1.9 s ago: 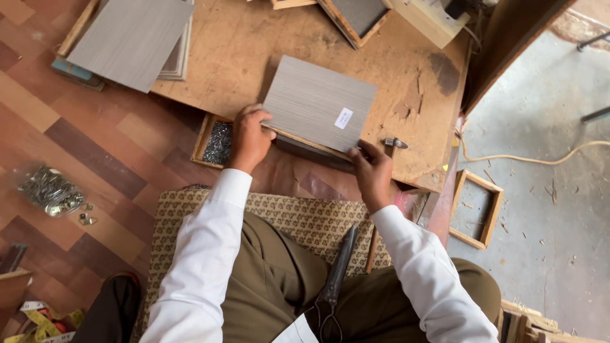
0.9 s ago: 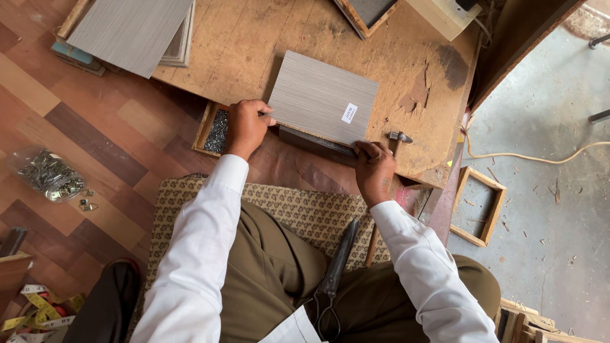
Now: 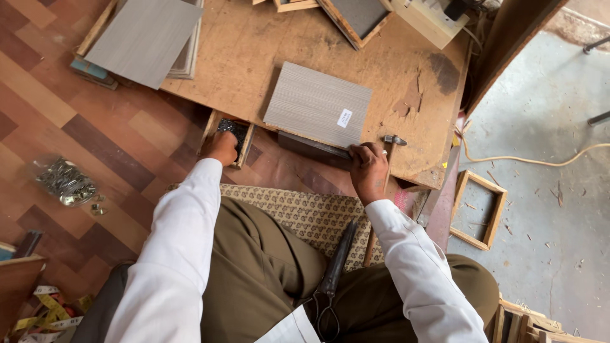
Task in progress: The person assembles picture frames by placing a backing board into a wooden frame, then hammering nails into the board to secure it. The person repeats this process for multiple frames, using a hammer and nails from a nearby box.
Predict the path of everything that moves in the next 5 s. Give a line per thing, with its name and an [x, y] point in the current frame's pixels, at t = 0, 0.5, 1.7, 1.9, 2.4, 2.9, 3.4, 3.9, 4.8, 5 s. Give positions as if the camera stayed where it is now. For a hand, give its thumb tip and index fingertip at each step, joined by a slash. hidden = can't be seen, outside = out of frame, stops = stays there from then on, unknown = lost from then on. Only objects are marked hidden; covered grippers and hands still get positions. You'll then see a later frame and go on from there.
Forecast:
grey labelled backing board with wooden frame: [317, 105] [315, 104] [317, 105] [318, 105] [318, 103] [319, 104] [319, 104] [320, 101] [341, 105] [343, 105]
wooden-handled hammer: [383, 195] [383, 195] [388, 181] [386, 188] [365, 187] [375, 183] [400, 170] [367, 183] [344, 177] [342, 177]
left hand: [231, 151]/[235, 148] [226, 130]/[229, 131] [341, 142]/[344, 142] [344, 142]/[347, 142] [344, 142]/[345, 142] [345, 139]/[345, 140] [338, 133]/[339, 134] [337, 135]/[340, 136] [303, 132]/[303, 127] [301, 132]/[302, 129]
right hand: [354, 150]/[354, 147] [351, 149]/[351, 146] [371, 211]/[381, 200] [379, 219]/[370, 216] [371, 231]/[379, 221] [378, 231]/[386, 222] [390, 230]/[399, 216] [373, 229]/[377, 220] [351, 215]/[357, 209] [349, 214]/[354, 206]

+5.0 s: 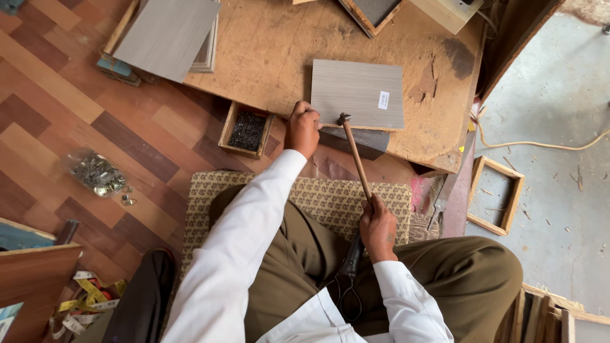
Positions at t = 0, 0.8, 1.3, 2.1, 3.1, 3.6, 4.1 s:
wooden-handled hammer: [358, 164] [356, 164] [357, 162] [358, 163] [359, 155] [382, 142] [356, 154]
left hand: [316, 122]/[318, 119] [248, 135]/[252, 134] [254, 116]/[255, 116] [324, 123]/[325, 122] [329, 122]/[327, 121] [313, 118]/[315, 117] [315, 115]/[317, 115]
right hand: [366, 201]/[370, 193] [363, 203]/[367, 196] [364, 199]/[368, 193] [363, 203]/[369, 196] [366, 201]/[373, 190] [381, 197]/[389, 184] [368, 199]/[371, 192]

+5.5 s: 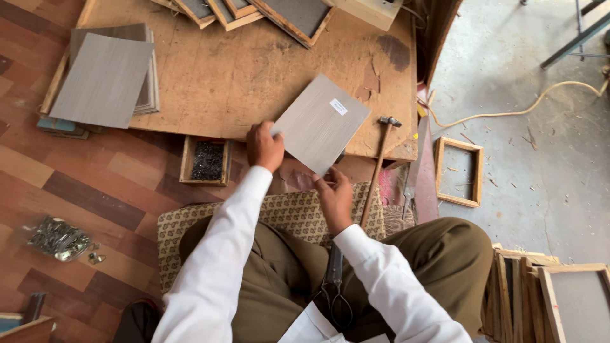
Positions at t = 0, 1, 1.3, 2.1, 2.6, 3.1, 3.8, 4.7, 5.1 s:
grey labelled backing board with wooden frame: [319, 124] [300, 110] stops
wooden-handled hammer: [376, 170] [376, 170] [376, 170] [376, 170] [376, 170] [376, 170] [380, 162] [354, 176] [351, 171]
left hand: [281, 132]/[273, 122] [260, 132]/[259, 131] [261, 131]/[260, 129] [217, 171]/[221, 168] [214, 144]/[215, 143] [326, 134]/[328, 134] [327, 139]/[328, 138] [328, 139]/[328, 140] [320, 135]/[322, 135]
right hand: [316, 176]/[327, 166] [346, 142]/[350, 136] [347, 137]/[351, 133] [342, 136]/[347, 133] [340, 135]/[346, 133] [339, 136]/[345, 135] [374, 182]/[366, 185] [362, 211]/[367, 200] [367, 208]/[369, 196]

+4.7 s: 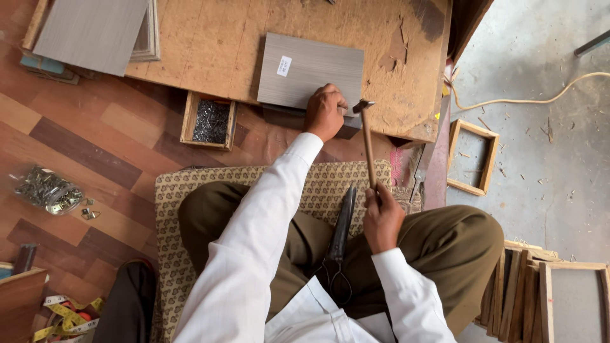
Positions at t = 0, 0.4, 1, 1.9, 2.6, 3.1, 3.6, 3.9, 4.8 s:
wooden-handled hammer: [369, 152] [366, 147] [358, 150] [331, 139] stops
left hand: [340, 109]/[341, 110] [332, 104]/[336, 104] [335, 104]/[337, 104] [288, 104]/[277, 100] [218, 125]/[223, 118] [218, 124]/[224, 111] [218, 120]/[226, 109] [219, 117]/[220, 115] [284, 96]/[287, 95]
right hand: [370, 189]/[376, 178] [375, 186]/[379, 174] [372, 186]/[375, 174] [338, 175]/[340, 168] [335, 169]/[338, 161] stops

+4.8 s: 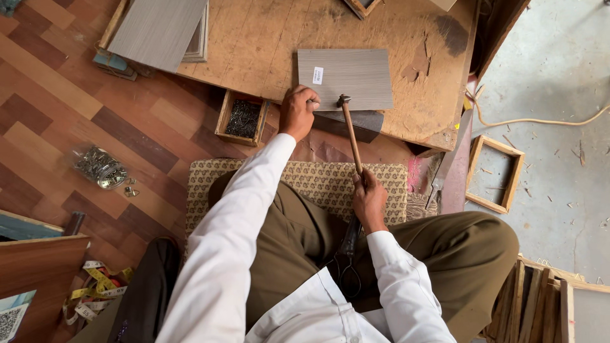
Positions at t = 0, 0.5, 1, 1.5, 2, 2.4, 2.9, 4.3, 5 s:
grey labelled backing board with wooden frame: [344, 79] [345, 80] [346, 79] [347, 79] [349, 74] [349, 74] [349, 76] [348, 104] [343, 76]
wooden-handled hammer: [353, 141] [354, 146] [348, 141] [341, 143] [354, 123] [370, 128] [363, 128] [403, 155] [408, 151]
left hand: [312, 103]/[315, 102] [306, 106]/[311, 105] [314, 108]/[316, 107] [317, 107]/[316, 107] [317, 105]/[319, 91] [316, 106]/[319, 90] [315, 107]/[316, 84] [299, 95]/[291, 77] [309, 108]/[305, 97]
right hand: [355, 174]/[361, 169] [355, 179]/[358, 177] [357, 179]/[363, 171] [351, 178]/[357, 172] [361, 166]/[366, 158] [374, 168]/[376, 158] [371, 172]/[374, 163] [390, 132]/[386, 131] [385, 182]/[405, 169]

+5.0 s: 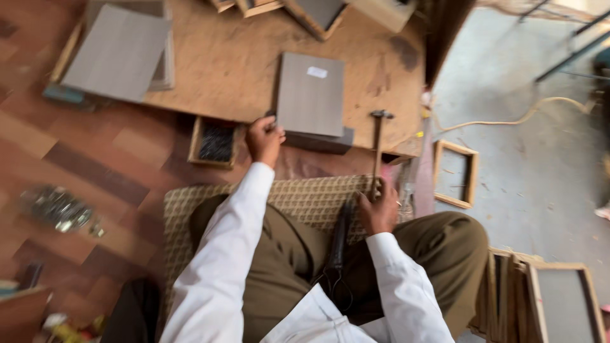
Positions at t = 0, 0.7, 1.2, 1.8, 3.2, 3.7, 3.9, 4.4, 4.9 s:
grey labelled backing board with wooden frame: [311, 94] [309, 92] [309, 92] [308, 89] [309, 90] [309, 89] [309, 89] [309, 88] [317, 58]
wooden-handled hammer: [377, 160] [358, 177] [356, 176] [365, 171] [336, 160] [339, 154] [338, 160] [364, 150] [362, 162]
left hand: [279, 126]/[274, 116] [217, 154]/[222, 152] [219, 139]/[222, 141] [305, 118]/[308, 117] [306, 123]/[307, 124] [299, 118]/[304, 114] [298, 116]/[305, 112] [303, 123]/[307, 113] [291, 87]/[301, 83]
right hand: [359, 191]/[376, 178] [348, 216]/[354, 204] [349, 211]/[352, 199] [356, 206]/[354, 205] [351, 200]/[356, 190] [356, 196]/[360, 185] [357, 196]/[362, 185] [363, 193]/[358, 192] [367, 179]/[373, 173]

